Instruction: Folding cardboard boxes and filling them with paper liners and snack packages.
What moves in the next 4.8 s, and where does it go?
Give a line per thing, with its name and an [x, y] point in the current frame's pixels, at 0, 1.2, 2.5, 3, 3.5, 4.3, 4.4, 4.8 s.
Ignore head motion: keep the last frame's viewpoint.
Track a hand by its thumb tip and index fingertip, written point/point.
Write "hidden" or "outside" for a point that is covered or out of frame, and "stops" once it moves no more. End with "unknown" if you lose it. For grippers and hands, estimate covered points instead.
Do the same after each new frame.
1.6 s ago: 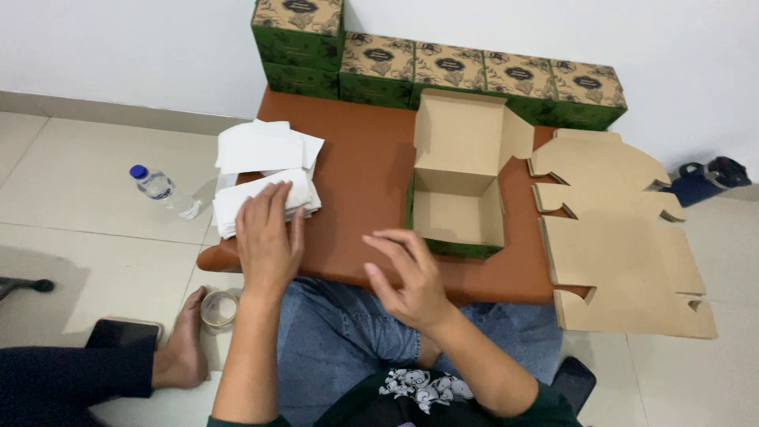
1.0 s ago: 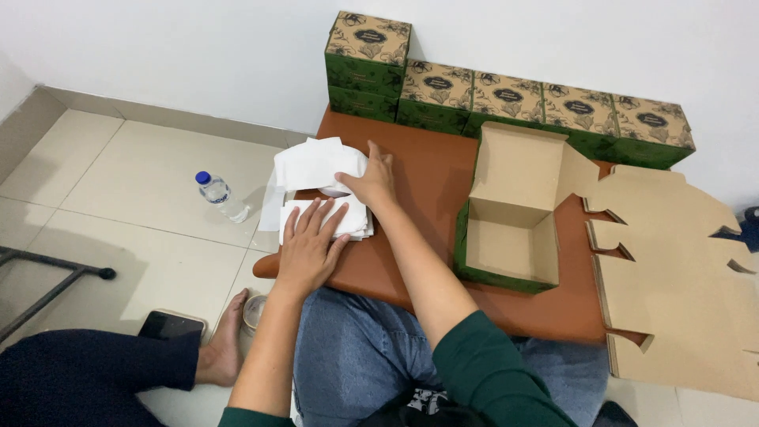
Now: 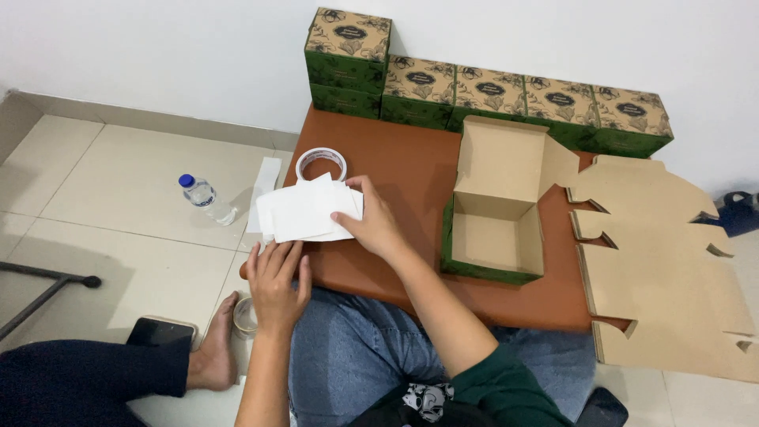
green and brown floral cardboard box: [495, 229] [495, 229] [495, 229] [495, 229] [495, 229] [503, 230] [503, 237] [506, 238]
small stack of white paper liners: [310, 211] [330, 206] stops
single white paper liner: [302, 209] [301, 210] [508, 244] [499, 244] [507, 243] stops
left hand: [306, 257]/[303, 240] [272, 236]/[277, 229] [466, 225]/[477, 224] [454, 234]/[457, 231] [489, 208]/[484, 200] [470, 232]/[461, 183] [466, 246]/[459, 195] [474, 252]/[455, 197]
right hand: [333, 217]/[346, 186] [339, 226]/[334, 224] [528, 240]/[519, 230] [513, 230]/[514, 232] [530, 214]/[533, 210] [561, 241]/[575, 226] [551, 255]/[569, 234] [557, 251]/[595, 208]

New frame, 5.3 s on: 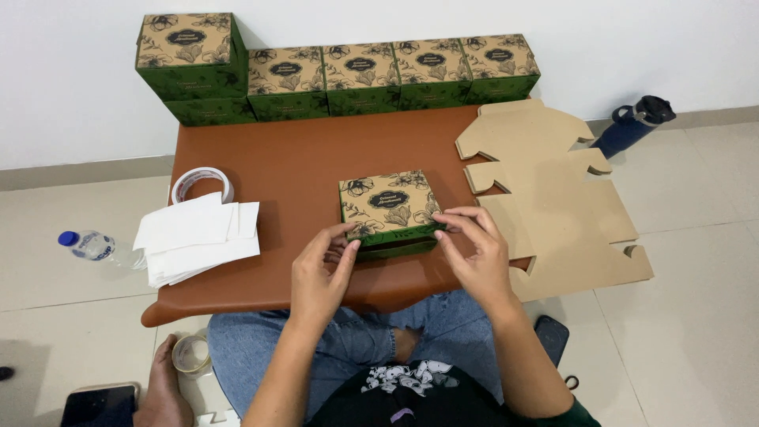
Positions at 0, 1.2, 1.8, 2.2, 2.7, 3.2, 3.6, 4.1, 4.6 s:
green and brown floral cardboard box: [389, 213] [390, 213] [382, 196] [327, 88] [296, 50] stops
left hand: [356, 245]/[353, 225] [352, 250]/[355, 245] [348, 244]/[330, 205] [295, 133]/[274, 91] [263, 87]/[241, 47] [259, 77]/[248, 50] [261, 77]/[242, 46] [381, 244]/[372, 213] [384, 243]/[376, 211]
right hand: [437, 231]/[433, 217] [431, 247]/[422, 226] [422, 235]/[430, 193] [371, 126]/[378, 80] [334, 83]/[339, 40] [327, 76]/[331, 34] [327, 85]/[343, 38] [390, 248]/[398, 213] [393, 254]/[402, 215]

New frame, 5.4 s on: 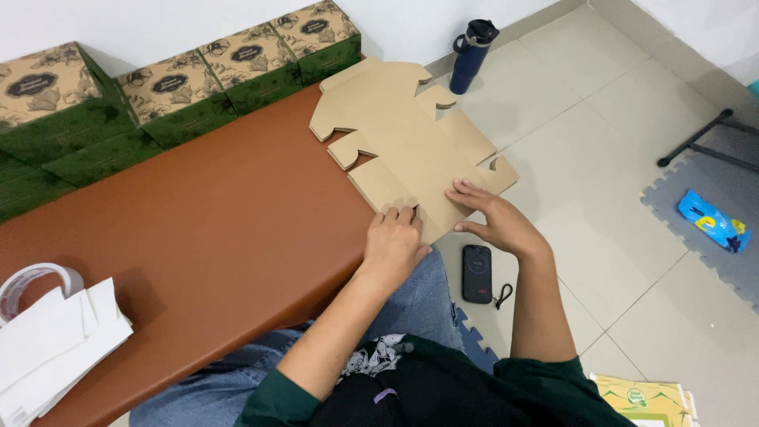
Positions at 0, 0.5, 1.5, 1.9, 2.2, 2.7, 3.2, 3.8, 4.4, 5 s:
flat cardboard box blank with green print: [409, 145] [413, 142] [338, 198] [231, 249] [223, 241] [225, 235] [223, 239] [231, 239] [240, 258] [248, 245]
left hand: [425, 248]/[416, 223] [426, 212]/[417, 213] [306, 313]/[315, 288] [198, 390]/[196, 374] [175, 346]/[171, 334] [223, 318]/[209, 291] [190, 333]/[166, 297] [239, 359]/[197, 304] [198, 385]/[202, 333] [188, 299]/[156, 298]
right hand: [453, 230]/[450, 196] [459, 210]/[450, 198] [414, 235]/[394, 219] [308, 308]/[287, 295] [289, 272]/[289, 260] [294, 288]/[283, 252] [207, 383]/[177, 329] [307, 313]/[288, 260] [345, 299]/[306, 275] [292, 230]/[305, 183]

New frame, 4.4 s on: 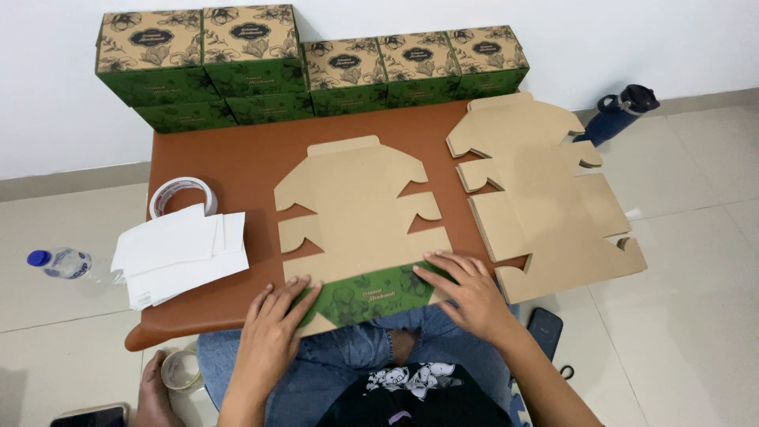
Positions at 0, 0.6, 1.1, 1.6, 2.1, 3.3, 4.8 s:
flat cardboard box blank with green print: [357, 229] [366, 219] [357, 221] [360, 222] [355, 220] [361, 238] [376, 244]
left hand: [297, 326]/[317, 283] [310, 248]/[286, 237] [304, 254]/[288, 215] [310, 248]/[276, 213] [322, 255]/[307, 226] [373, 328]/[349, 269] [334, 302]/[293, 253]
right hand: [439, 303]/[416, 267] [420, 222]/[448, 185] [395, 229]/[395, 201] [299, 257]/[302, 215] [377, 265]/[362, 242] [376, 249]/[384, 207] [393, 281]/[379, 257]

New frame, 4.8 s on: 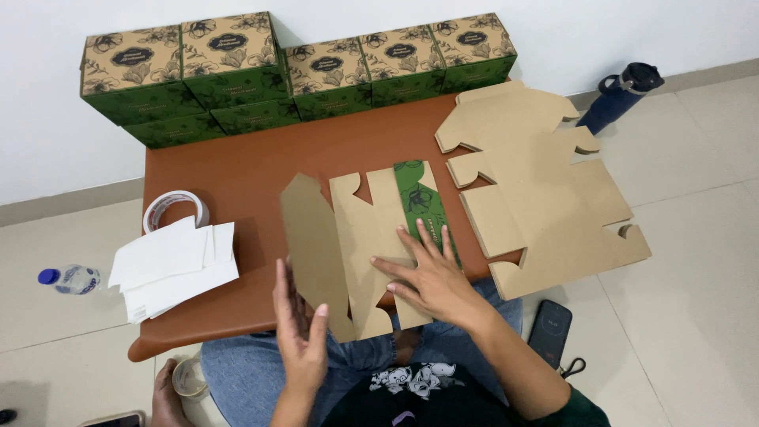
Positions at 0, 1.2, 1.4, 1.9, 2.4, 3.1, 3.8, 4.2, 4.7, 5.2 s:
flat cardboard box blank with green print: [368, 249] [385, 236] [385, 229] [378, 232] [352, 239] [353, 240] [359, 236] [353, 232] stops
left hand: [326, 310]/[282, 263] [380, 221]/[351, 191] [422, 267]/[384, 207] [339, 274]/[321, 218] [296, 298]/[272, 263] [283, 272]/[264, 230] [246, 262]/[252, 248] [365, 318]/[358, 284] [387, 299]/[379, 270] [382, 293]/[381, 270]
right hand: [388, 284]/[373, 261] [435, 233]/[408, 200] [435, 227]/[408, 190] [427, 217]/[411, 197] [413, 226]/[407, 210] [410, 234]/[404, 209] [479, 232]/[448, 218] [494, 279]/[460, 247] [448, 237]/[457, 195] [447, 268]/[431, 240]

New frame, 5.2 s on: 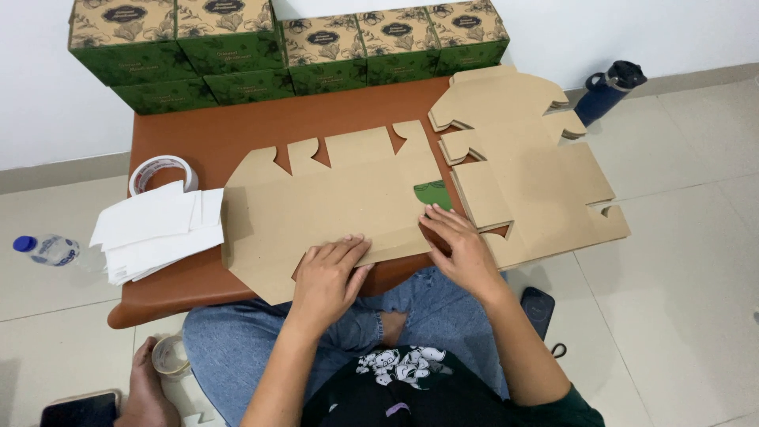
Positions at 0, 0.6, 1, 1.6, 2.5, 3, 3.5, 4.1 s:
left hand: [369, 266]/[369, 245] [355, 239]/[345, 216] [353, 238]/[354, 220] [285, 306]/[300, 295] [316, 276]/[317, 245] [291, 320]/[270, 297] [304, 279]/[281, 248] [308, 281]/[285, 247]
right hand: [434, 247]/[419, 219] [407, 222]/[416, 220] [407, 223]/[394, 204] [338, 263]/[330, 228] [336, 267]/[325, 239] [332, 274]/[321, 240] stops

